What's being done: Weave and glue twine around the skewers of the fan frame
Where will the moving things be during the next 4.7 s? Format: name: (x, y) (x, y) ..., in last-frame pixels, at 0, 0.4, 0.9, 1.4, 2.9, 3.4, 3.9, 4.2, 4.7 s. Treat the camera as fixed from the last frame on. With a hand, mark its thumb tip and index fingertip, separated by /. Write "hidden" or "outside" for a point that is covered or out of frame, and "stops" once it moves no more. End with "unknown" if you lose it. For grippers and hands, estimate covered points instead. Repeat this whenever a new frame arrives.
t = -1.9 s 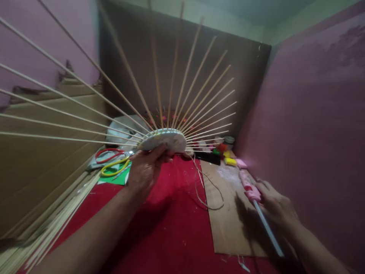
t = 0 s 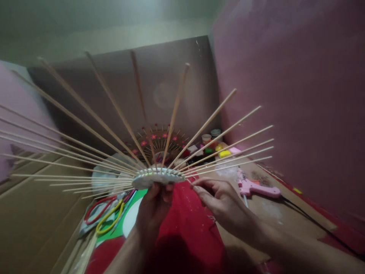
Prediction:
fan frame of wooden skewers on a semicircular base: (159, 177) (160, 180) (166, 185) (171, 190) (176, 194) (163, 187) (174, 181) (200, 166) (202, 175)
strand of twine: (202, 199) (193, 195) (197, 186) (192, 176) (179, 196) (179, 199) (184, 200) (182, 178) (186, 178)
left hand: (164, 182)/(160, 180) (164, 183)/(159, 179) (175, 190)/(173, 184) (184, 192)/(182, 183) (179, 194)/(184, 186) (179, 192)/(178, 186) (183, 186)/(187, 183) (175, 185)/(180, 189) (176, 191)/(181, 189)
right hand: (195, 187)/(190, 196) (194, 193)/(187, 199) (200, 185)/(194, 191) (202, 187)/(197, 191) (175, 216)/(168, 218) (179, 216)/(177, 220) (185, 191)/(185, 192) (202, 166)/(204, 159) (201, 173)/(203, 164)

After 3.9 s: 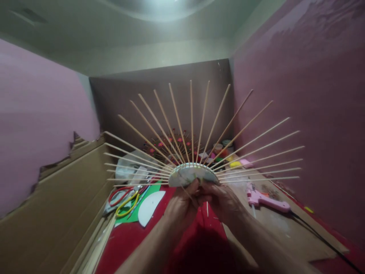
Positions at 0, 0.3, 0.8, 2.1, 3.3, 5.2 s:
fan frame of wooden skewers on a semicircular base: (193, 175) (214, 167) (215, 177) (221, 172) (218, 170) (204, 178)
strand of twine: (193, 200) (191, 180) (193, 181) (194, 181) (191, 187) (208, 184)
left hand: (201, 180)/(203, 180) (192, 179)/(196, 185) (192, 185)/(196, 185) (199, 199)/(204, 191) (201, 201)/(205, 196) (186, 182)/(189, 181)
right hand: (203, 183)/(203, 185) (217, 167)/(218, 162) (214, 175)/(217, 167) (225, 165)/(222, 161) (225, 164)/(214, 161) unknown

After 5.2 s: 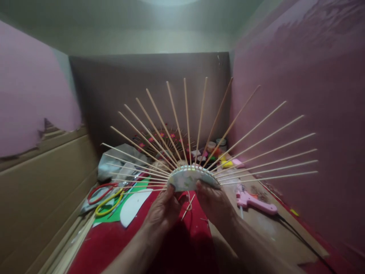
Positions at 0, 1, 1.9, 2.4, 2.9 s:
fan frame of wooden skewers on a semicircular base: (193, 179) (218, 155) (216, 162) (217, 162) (212, 167)
short wooden stick: (188, 208) (188, 208) (193, 200) (154, 188) (141, 160)
left hand: (173, 183)/(177, 181) (177, 191)/(178, 191) (200, 217)/(199, 218) (156, 189)/(158, 194) (149, 163)/(147, 162)

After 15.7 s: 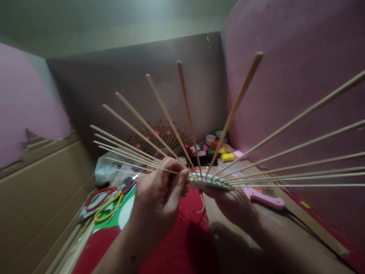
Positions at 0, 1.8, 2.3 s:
short wooden stick: (172, 171) (176, 180) (177, 179)
left hand: (186, 174)/(188, 179) (195, 178)/(201, 179) (193, 179)/(198, 179)

